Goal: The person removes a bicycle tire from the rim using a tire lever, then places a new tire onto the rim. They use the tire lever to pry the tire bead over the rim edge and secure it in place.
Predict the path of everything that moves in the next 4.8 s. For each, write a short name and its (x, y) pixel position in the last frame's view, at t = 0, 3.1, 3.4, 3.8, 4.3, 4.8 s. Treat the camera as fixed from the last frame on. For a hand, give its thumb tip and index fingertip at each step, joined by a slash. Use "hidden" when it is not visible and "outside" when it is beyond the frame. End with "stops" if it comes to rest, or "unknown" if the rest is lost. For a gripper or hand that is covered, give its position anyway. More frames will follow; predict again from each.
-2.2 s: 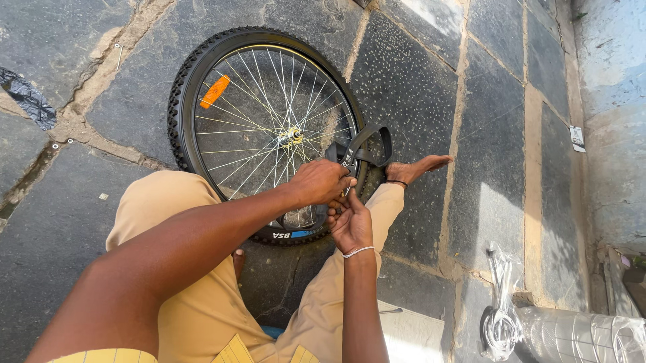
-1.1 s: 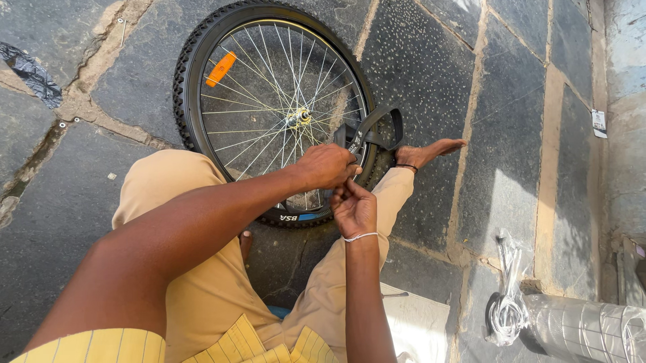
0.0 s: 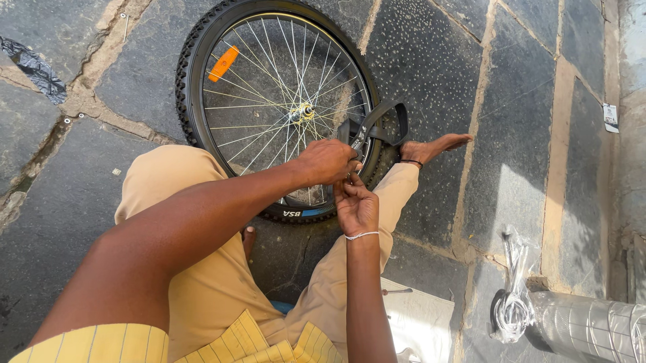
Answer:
bicycle wheel with black BSA tire: (284, 110) (284, 110) (284, 110) (281, 111) (276, 133) (277, 136)
black rubber inner tube: (373, 126) (366, 175) (372, 94) (247, 207) (273, 206) (281, 193)
right hand: (353, 181)/(348, 172) (564, 196)/(575, 184) (498, 148)/(495, 130) (343, 203)/(338, 183) (365, 177)/(371, 168) (386, 178)/(381, 174)

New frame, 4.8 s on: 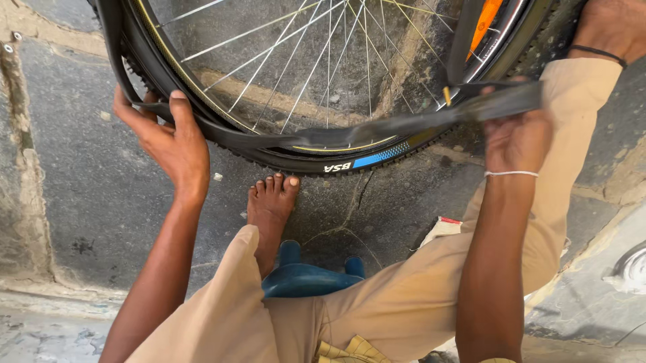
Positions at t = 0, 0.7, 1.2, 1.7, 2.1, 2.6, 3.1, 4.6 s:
bicycle wheel with black BSA tire: (328, 20) (350, 9) (349, 12) (349, 9) (347, 7) (345, 9) outside (347, 10)
black rubber inner tube: (333, 136) (321, 122) (318, 127) (303, 149) (299, 151) (227, 112) (204, 80) (208, 101)
left hand: (176, 103)/(130, 88) (225, 66)/(221, 34) (284, 131)/(298, 120) (280, 156)/(290, 142) (264, 153)/(277, 145) (285, 168)/(280, 153) (284, 169)/(276, 158) (286, 175)/(278, 162)
right hand: (532, 93)/(524, 79) (391, 149)/(399, 118) (357, 143)/(332, 124) (346, 153)/(322, 145) (317, 175)/(319, 152) (314, 174)/(311, 149) (215, 105)/(245, 92) (305, 182)/(294, 155)

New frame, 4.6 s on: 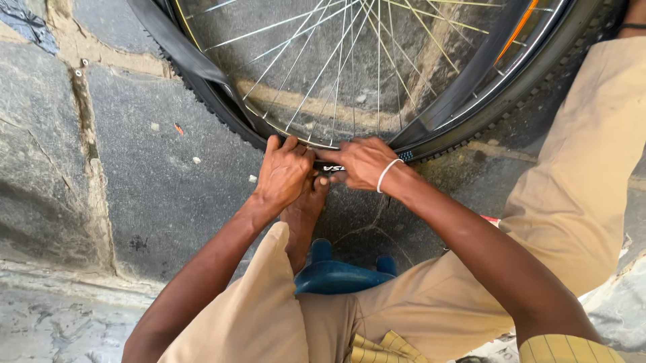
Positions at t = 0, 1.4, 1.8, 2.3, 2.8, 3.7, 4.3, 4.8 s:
left hand: (315, 175)/(307, 163) (317, 179)/(312, 163) (314, 177)/(316, 153) (309, 169)/(309, 154) stops
right hand: (333, 181)/(322, 156) (322, 180)/(322, 160) (319, 179)/(321, 162) (319, 180)/(326, 165) (323, 180)/(330, 165) (321, 181)/(322, 162) stops

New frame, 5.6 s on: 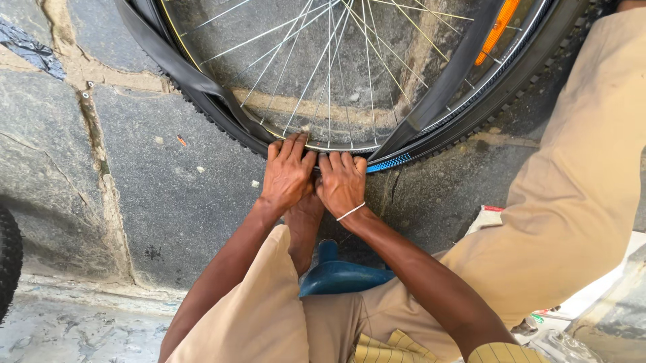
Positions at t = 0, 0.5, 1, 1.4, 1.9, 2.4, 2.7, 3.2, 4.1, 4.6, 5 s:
bicycle wheel with black BSA tire: (353, 12) (350, 8) (352, 13) (353, 10) (352, 6) (357, 5) (360, 2) outside (346, 63) outside outside
black rubber inner tube: (236, 111) (235, 110) (235, 110) (235, 112) (235, 112) (232, 107) (234, 108) (221, 98) (224, 139) (201, 101) outside
left hand: (309, 172)/(311, 151) (313, 172)/(309, 155) (316, 170)/(310, 148) (318, 167)/(318, 142) (317, 171)/(309, 157) (326, 179)/(322, 163) (323, 176)/(320, 163) (328, 175)/(322, 157) (338, 198)/(331, 159) (278, 124)/(241, 115) (240, 117)/(240, 105)
right hand: (319, 174)/(318, 156) (325, 181)/(326, 159) (331, 175)/(345, 134) (328, 168)/(331, 137) (355, 161)/(379, 142) (328, 144)/(331, 141) (328, 134)/(320, 137) (346, 98)/(346, 90) (533, 233)/(542, 229) (594, 222)/(587, 220) (351, 143)/(349, 130)

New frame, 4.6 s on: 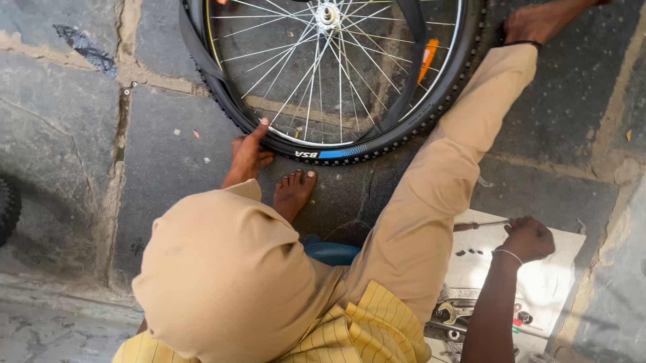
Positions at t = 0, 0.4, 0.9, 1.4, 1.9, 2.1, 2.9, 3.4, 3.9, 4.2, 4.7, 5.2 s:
bicycle wheel with black BSA tire: (331, 28) (326, 18) (328, 9) (323, 7) (320, 6) (321, 7) (322, 5) (322, 5) (320, 7) (324, 15) (319, 12) (326, 11)
black rubber inner tube: (227, 99) (409, 32) outside outside outside outside outside outside outside outside outside outside
left hand: (283, 121)/(253, 117) (255, 110)/(253, 113) (234, 84)/(251, 96) (236, 87)/(253, 98) (237, 87)/(254, 99) (237, 87)/(254, 101) (237, 88)/(254, 101) (237, 88)/(255, 102) (236, 88)/(250, 94) (236, 89)/(248, 96) (231, 84)/(240, 89) (236, 91)/(241, 93)
right hand: (530, 213)/(525, 212) (338, 130)/(336, 122) (277, 108)/(274, 104) (280, 113)/(274, 108) (281, 110)/(277, 108) (279, 110)/(277, 111) (278, 108)/(276, 109) (279, 108)/(278, 110) (288, 80)/(288, 96) (293, 83)/(287, 94) (277, 85)/(275, 95) (280, 107)/(279, 106)

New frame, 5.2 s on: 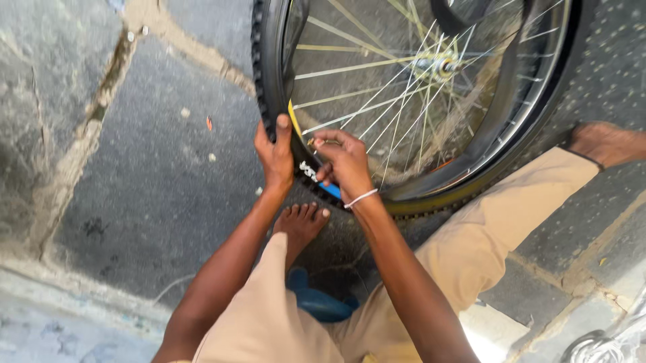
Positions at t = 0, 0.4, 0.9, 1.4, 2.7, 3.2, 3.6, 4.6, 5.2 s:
bicycle wheel with black BSA tire: (424, 66) (426, 70) (431, 65) (431, 58) (431, 66) (423, 74) (422, 85) (405, 70) (399, 78)
black rubber inner tube: (505, 86) (509, 90) (510, 97) (513, 87) (509, 97) (268, 133) (322, 183) (326, 94) (307, 106)
left hand: (282, 113)/(281, 103) (294, 183)/(309, 150) (298, 179)/(297, 173) (300, 175)/(305, 168) (293, 180)/(303, 171) (336, 153)/(340, 128) (299, 109)/(301, 67) unknown
right hand: (322, 141)/(319, 134) (321, 152)/(312, 141) (327, 157)/(320, 148) (338, 128)/(323, 138) (334, 148)/(322, 152) (380, 208)/(395, 197) (383, 211)/(390, 191) (386, 214)/(400, 193) (378, 199)/(377, 180)

